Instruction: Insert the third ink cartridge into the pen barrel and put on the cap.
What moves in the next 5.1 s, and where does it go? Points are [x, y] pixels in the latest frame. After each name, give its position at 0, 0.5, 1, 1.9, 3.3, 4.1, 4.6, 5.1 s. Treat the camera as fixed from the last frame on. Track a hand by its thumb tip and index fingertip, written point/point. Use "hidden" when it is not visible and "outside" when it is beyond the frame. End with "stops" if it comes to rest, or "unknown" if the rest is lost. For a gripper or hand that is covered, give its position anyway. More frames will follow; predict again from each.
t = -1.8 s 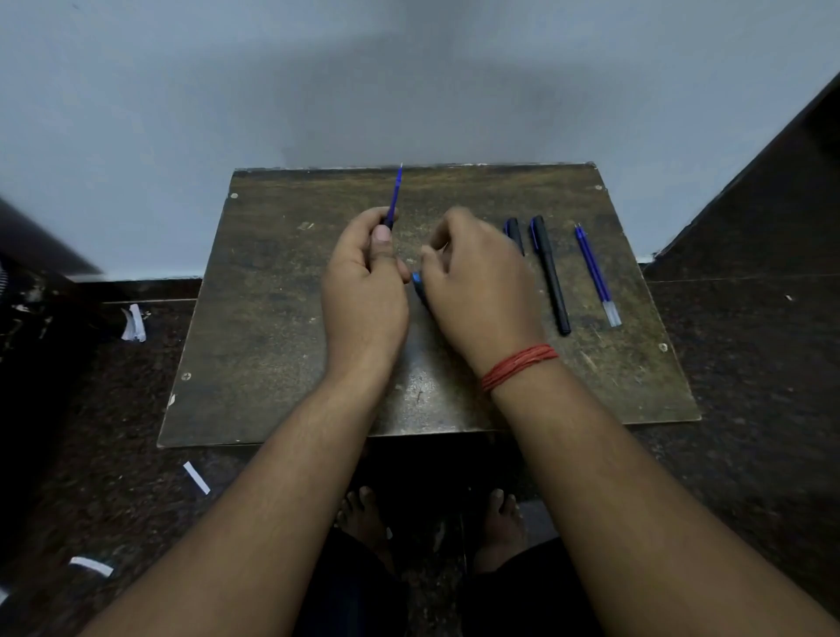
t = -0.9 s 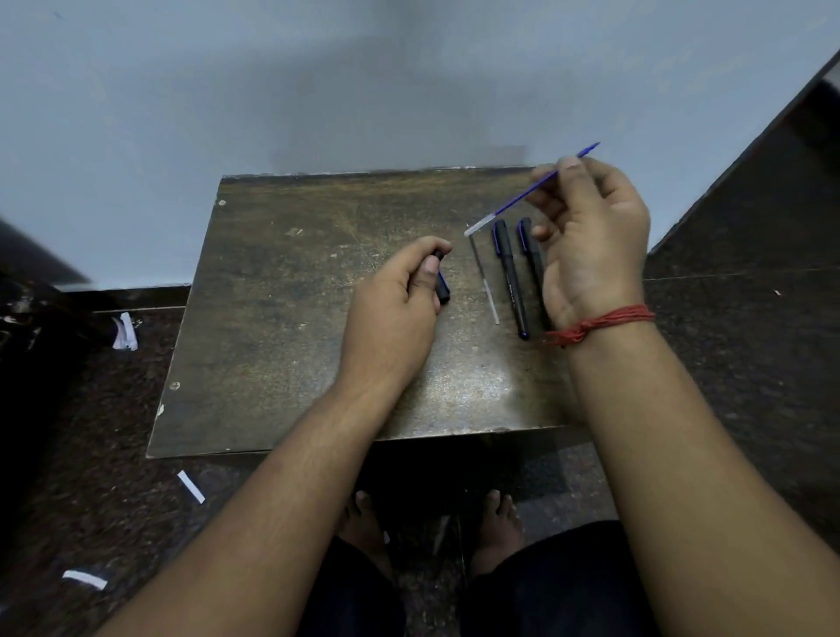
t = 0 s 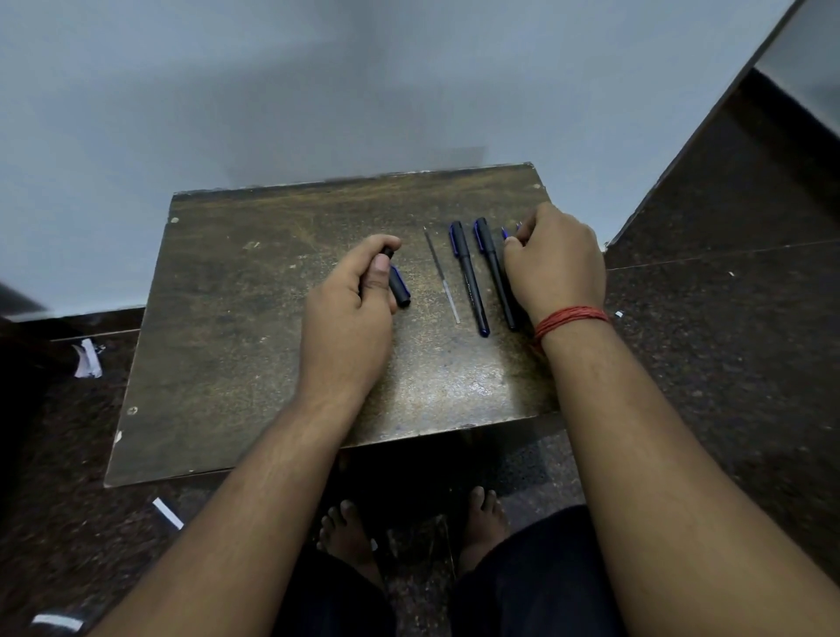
black pen barrel: [387, 251] [375, 246] [370, 243] [381, 251] [372, 269] [307, 254] [314, 255] [363, 269]
blue ink cartridge: [507, 235] [506, 256] [505, 282] [505, 282] [505, 282] [505, 282] [505, 282] hidden
thin dark ink cartridge: [442, 276] [442, 276] [417, 259] [412, 214] [400, 220] [320, 211] [331, 208] [389, 229]
blue-tipped pen grip section: hidden hidden hidden hidden hidden [371, 304] [372, 244] [463, 202]
left hand: [378, 256]/[396, 238] [365, 249]/[388, 232] [362, 245]/[385, 228] [373, 250]/[394, 267] [385, 256]/[397, 258] [316, 236]/[329, 241] [325, 241]/[338, 244] [376, 257]/[388, 255]
right hand: [519, 231]/[525, 236] [445, 240]/[458, 244] [442, 261]/[447, 267] [415, 220]/[427, 219] [413, 198]/[409, 204] [377, 254]/[388, 260] [373, 245]/[386, 255] [460, 202]/[468, 174]

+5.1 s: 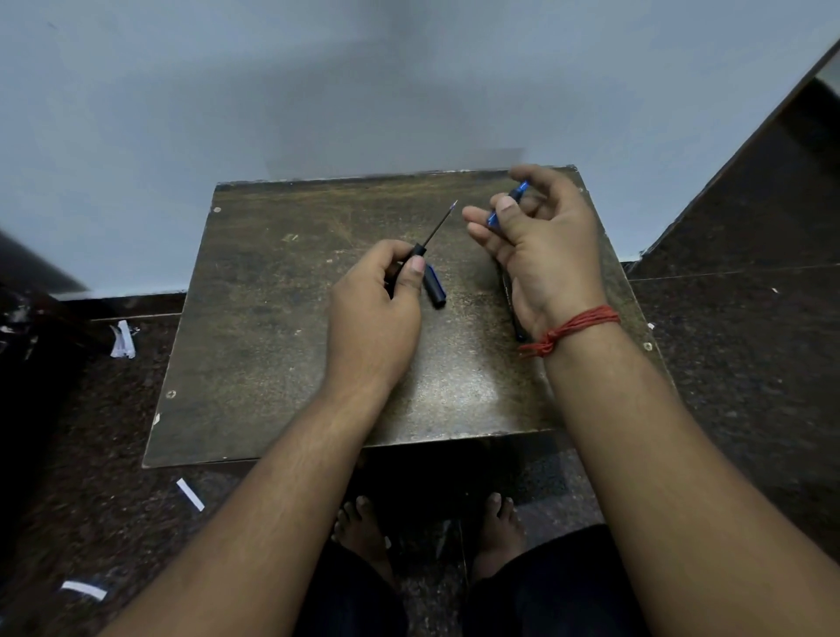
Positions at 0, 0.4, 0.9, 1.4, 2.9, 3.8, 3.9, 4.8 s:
blue-tipped pen grip section: [508, 204] [504, 191] [480, 202] [452, 221] [460, 247] [461, 245] [462, 246] [454, 239]
left hand: [416, 255]/[429, 254] [427, 262]/[441, 263] [429, 259]/[443, 261] [422, 258]/[434, 256] [432, 271]/[440, 266] stops
right hand: [504, 203]/[514, 175] [498, 188]/[520, 172] [474, 204]/[480, 188] [453, 228]/[459, 199] [451, 239]/[459, 247] [453, 241]/[454, 243] [446, 227]/[464, 255] [448, 223]/[470, 241]

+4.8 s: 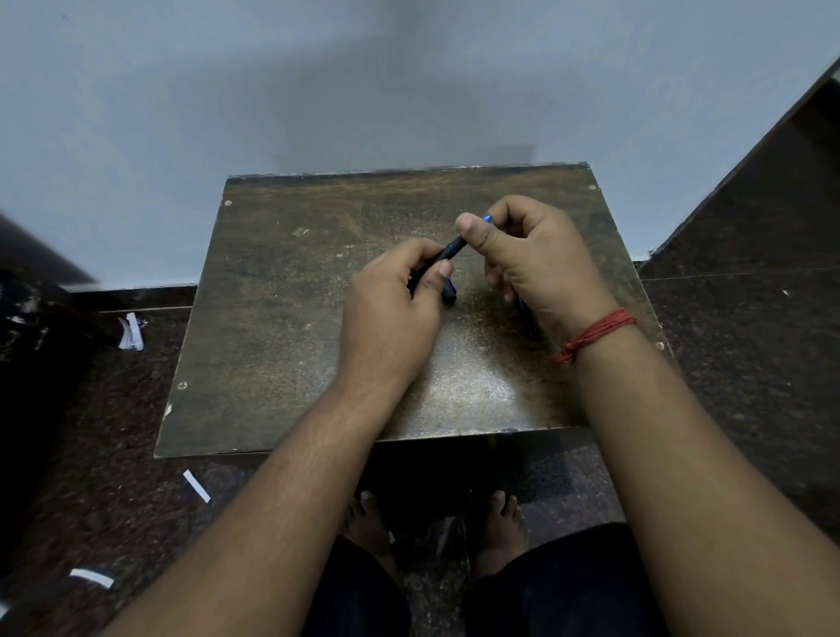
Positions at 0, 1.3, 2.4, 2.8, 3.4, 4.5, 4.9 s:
black pen barrel: [423, 269] [382, 254] [423, 267] [411, 263] [462, 308] [438, 296] [413, 283]
blue-tipped pen grip section: [467, 235] [403, 215] hidden hidden hidden hidden hidden
black pen cap with blue clip: [449, 292] [431, 276] [464, 216] [446, 217] [470, 241] [436, 251] [415, 250]
capped black pen: [523, 300] [523, 300] hidden hidden hidden [516, 248] [436, 285]
capped black pen: hidden [546, 275] [546, 275] [546, 275] [546, 275] [525, 232] [446, 247]
left hand: [444, 262]/[453, 261] [392, 241]/[402, 253] [435, 257]/[447, 264] [417, 260]/[430, 266] [444, 278]/[442, 282] [450, 293]/[444, 276] [412, 286]/[407, 282]
right hand: [461, 219]/[483, 237] [420, 281]/[431, 263] [467, 218]/[469, 192] [434, 225]/[445, 200] [460, 245]/[479, 224] [519, 271]/[528, 234] [429, 290]/[442, 255]

